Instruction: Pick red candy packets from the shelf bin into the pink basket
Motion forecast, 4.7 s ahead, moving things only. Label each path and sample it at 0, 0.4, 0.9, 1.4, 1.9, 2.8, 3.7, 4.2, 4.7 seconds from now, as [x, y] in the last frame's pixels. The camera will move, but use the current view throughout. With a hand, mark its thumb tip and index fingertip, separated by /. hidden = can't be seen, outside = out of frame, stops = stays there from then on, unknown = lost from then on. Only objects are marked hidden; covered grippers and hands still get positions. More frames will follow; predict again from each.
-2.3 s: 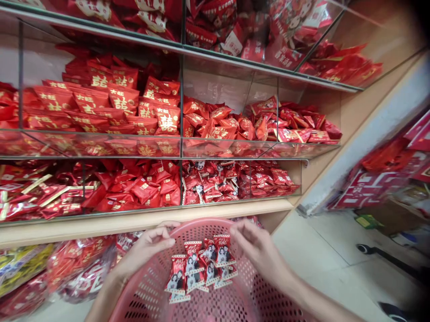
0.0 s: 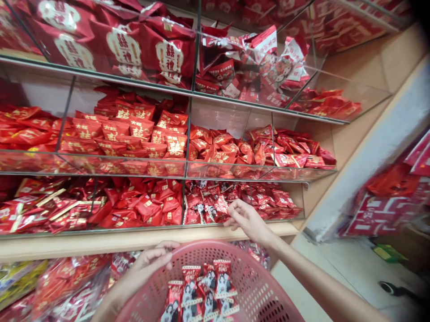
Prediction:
pink perforated plastic basket: [208, 295] [208, 314] outside outside outside outside outside outside outside
red candy packet with couple picture: [221, 206] [214, 233] [197, 279] [201, 273] [200, 273] [200, 271] [188, 302] [188, 302] hidden
left hand: [170, 255]/[169, 272] [173, 257]/[175, 264] [171, 257]/[164, 271] [170, 251]/[158, 275] [170, 252]/[159, 274] [171, 251]/[160, 273] [171, 253]/[164, 272] [171, 253]/[168, 269] [172, 254]/[172, 267]
right hand: [227, 208]/[231, 214] [224, 221]/[226, 227] [203, 257]/[205, 265] [209, 252]/[209, 260] [213, 257]/[208, 256] [208, 283]/[201, 257] [236, 233]/[239, 214] [220, 268]/[215, 266] unknown

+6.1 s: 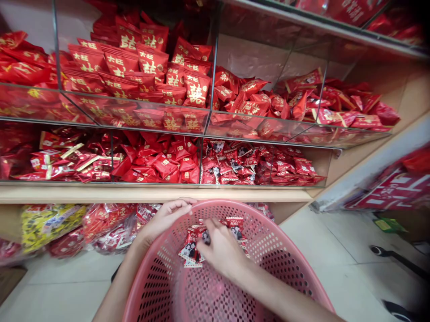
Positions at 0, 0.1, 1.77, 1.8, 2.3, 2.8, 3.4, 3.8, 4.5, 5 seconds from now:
left hand: [191, 207]/[191, 217] [190, 207]/[190, 216] [230, 245]/[231, 244] [230, 251]/[230, 248] [229, 264]/[230, 250] [231, 271]/[231, 260] [221, 235]/[225, 226] [223, 240]/[225, 222] [241, 253]/[241, 248] [224, 251]/[228, 228]
right hand: [203, 238]/[201, 229] [191, 255]/[190, 244] [255, 225]/[242, 222] [255, 225]/[242, 222] [254, 228]/[243, 229] unknown

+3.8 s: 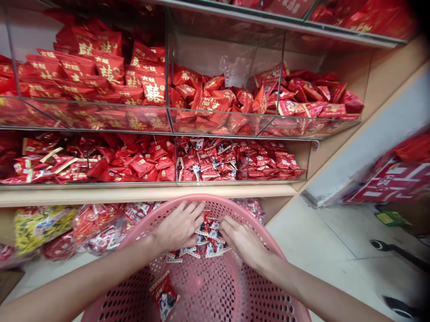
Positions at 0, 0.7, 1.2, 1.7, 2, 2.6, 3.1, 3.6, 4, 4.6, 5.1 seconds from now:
pink perforated plastic basket: [198, 270] [198, 270] [198, 270] [198, 270] [198, 270] [198, 270] [194, 278] stops
red candy packet with couple picture: [165, 296] [165, 296] [165, 296] [165, 296] [165, 296] [165, 296] [161, 301] [155, 298] [160, 313] [200, 279] [235, 260]
left hand: [200, 236]/[202, 219] [218, 249]/[219, 244] [200, 247]/[206, 224] [197, 242]/[200, 220] [197, 233]/[198, 214] [196, 230]/[195, 206] [177, 204]/[180, 200] [190, 225]/[178, 235] [195, 239]/[185, 247] [194, 225]/[192, 218] [194, 238]/[193, 218]
right hand: [224, 229]/[218, 232] [231, 223]/[226, 229] [224, 231]/[217, 233] [223, 231]/[213, 231] [219, 232]/[212, 231] [207, 246]/[200, 231] [169, 318]/[163, 287] [165, 310]/[168, 307] outside/[179, 319] [217, 283]/[214, 287] [250, 264]/[244, 270]

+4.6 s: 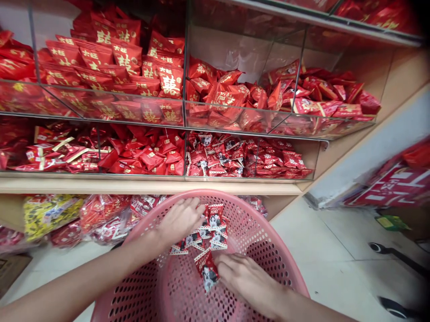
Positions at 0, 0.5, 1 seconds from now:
red candy packet with couple picture: [208, 270] [241, 254] [233, 246]
left hand: [201, 219]/[199, 212] [202, 230]/[200, 211] [188, 221]/[192, 209]
right hand: [224, 275]/[220, 278] [256, 259]/[249, 264] [247, 250]/[237, 249]

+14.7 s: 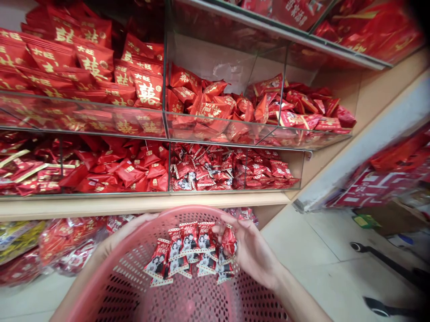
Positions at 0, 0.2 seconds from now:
right hand: [236, 218]/[222, 215] [230, 227]/[219, 213]

